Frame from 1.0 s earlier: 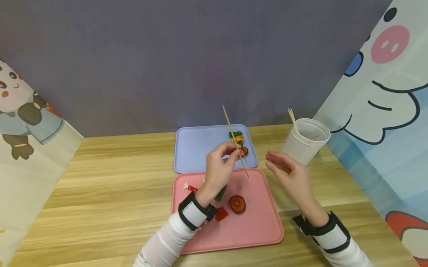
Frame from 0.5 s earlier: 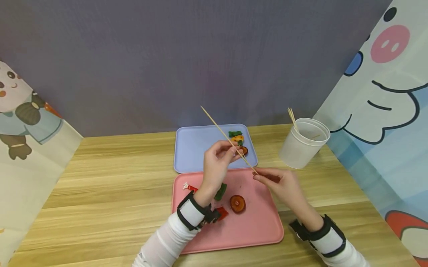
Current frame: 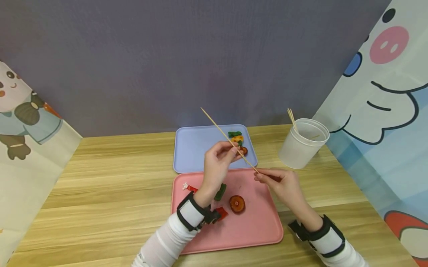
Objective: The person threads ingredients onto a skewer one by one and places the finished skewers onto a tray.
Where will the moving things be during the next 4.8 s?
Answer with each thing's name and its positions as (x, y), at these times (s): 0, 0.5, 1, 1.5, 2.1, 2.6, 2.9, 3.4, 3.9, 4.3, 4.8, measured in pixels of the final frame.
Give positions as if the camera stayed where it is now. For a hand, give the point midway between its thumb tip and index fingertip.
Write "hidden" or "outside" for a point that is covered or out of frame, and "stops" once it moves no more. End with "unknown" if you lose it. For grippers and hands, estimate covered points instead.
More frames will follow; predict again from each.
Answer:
bamboo skewer: (230, 141) (250, 138) (261, 140) (261, 143) (261, 143) (257, 144) (253, 141) (245, 140) (248, 142) stops
round brown mushroom: (237, 204) (237, 204) (237, 204) (240, 204) (240, 205) (240, 193) (233, 179) (217, 155) (205, 142) (200, 136) (201, 136)
left hand: (240, 148) (246, 181) (242, 200) (241, 208) (241, 210) (244, 197) (239, 181) (221, 155) (207, 142) (199, 135) (199, 134)
right hand: (260, 174) (276, 170) (289, 170) (291, 170) (291, 170) (292, 165) (292, 159) (287, 156) (289, 153) stops

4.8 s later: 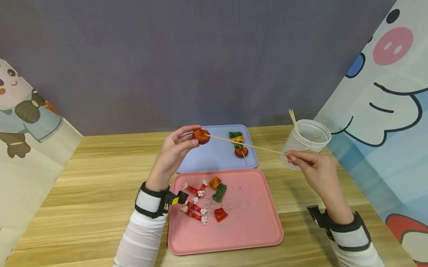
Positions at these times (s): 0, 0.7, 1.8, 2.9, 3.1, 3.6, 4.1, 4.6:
bamboo skewer: (247, 145) (245, 146) (239, 148) (228, 152) (228, 151) (227, 152) (229, 154) (229, 155)
round brown mushroom: (201, 136) (205, 136) (207, 138) (224, 152) (225, 151) (231, 157) (234, 159) (238, 161)
left hand: (199, 134) (203, 134) (206, 136) (225, 150) (226, 150) (234, 155) (236, 159) (240, 161)
right hand: (292, 156) (287, 159) (283, 162) (270, 169) (270, 169) (269, 170) (269, 173) (270, 173)

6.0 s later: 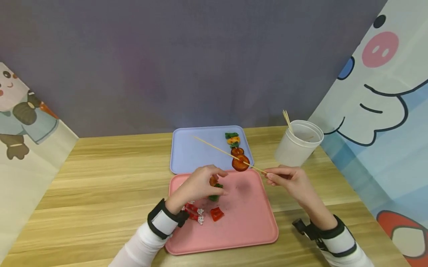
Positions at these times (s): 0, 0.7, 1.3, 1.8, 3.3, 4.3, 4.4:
bamboo skewer: (231, 155) (251, 154) (253, 153) (254, 152) (244, 143) (232, 142) (231, 142)
round brown mushroom: (241, 163) (258, 159) (261, 158) (261, 158) (253, 150) (245, 149) (244, 150)
red pepper piece: (217, 214) (217, 214) (217, 214) (218, 213) (205, 150) (188, 125) (186, 123)
left hand: (229, 186) (219, 218) (220, 217) (221, 216) (211, 151) (186, 124) (185, 123)
right hand: (269, 175) (285, 173) (287, 172) (287, 171) (280, 162) (274, 160) (273, 159)

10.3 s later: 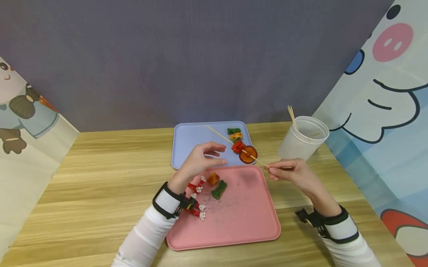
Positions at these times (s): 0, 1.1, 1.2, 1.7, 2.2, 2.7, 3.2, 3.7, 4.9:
bamboo skewer: (239, 148) (257, 154) (257, 154) (257, 153) (255, 152) (249, 146) (239, 144) (230, 142) (225, 147)
round brown mushroom: (248, 155) (264, 159) (264, 160) (263, 159) (261, 157) (257, 153) (250, 152) (243, 150) (239, 155)
red pepper piece: (238, 147) (254, 151) (254, 152) (253, 151) (252, 149) (247, 145) (239, 144) (232, 143) (228, 148)
orange food chunk: (213, 179) (213, 177) (213, 178) (212, 178) (216, 171) (205, 143) (192, 132) (180, 124) (183, 125)
left hand: (228, 156) (215, 180) (216, 181) (215, 182) (218, 172) (206, 144) (192, 131) (178, 123) (180, 125)
right hand: (271, 170) (286, 175) (286, 175) (285, 174) (285, 172) (281, 168) (274, 166) (270, 164) (266, 168)

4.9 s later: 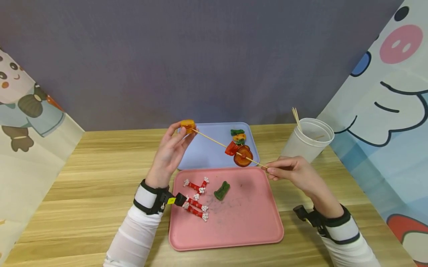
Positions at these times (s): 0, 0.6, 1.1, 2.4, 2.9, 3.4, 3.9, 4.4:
bamboo skewer: (228, 148) (228, 148) (228, 149) (230, 152) (230, 153) (229, 153) (231, 153) (245, 155)
round brown mushroom: (243, 156) (243, 157) (242, 157) (240, 159) (240, 160) (239, 161) (241, 160) (254, 162)
red pepper piece: (231, 149) (231, 149) (230, 149) (228, 150) (228, 151) (228, 152) (230, 151) (244, 152)
orange food chunk: (187, 126) (188, 127) (193, 131) (210, 140) (218, 147) (218, 147) (221, 147) (235, 149)
left hand: (184, 126) (188, 127) (193, 130) (209, 143) (218, 149) (218, 149) (222, 151) (226, 181)
right hand: (270, 170) (269, 170) (269, 171) (266, 172) (265, 174) (264, 174) (266, 173) (278, 176)

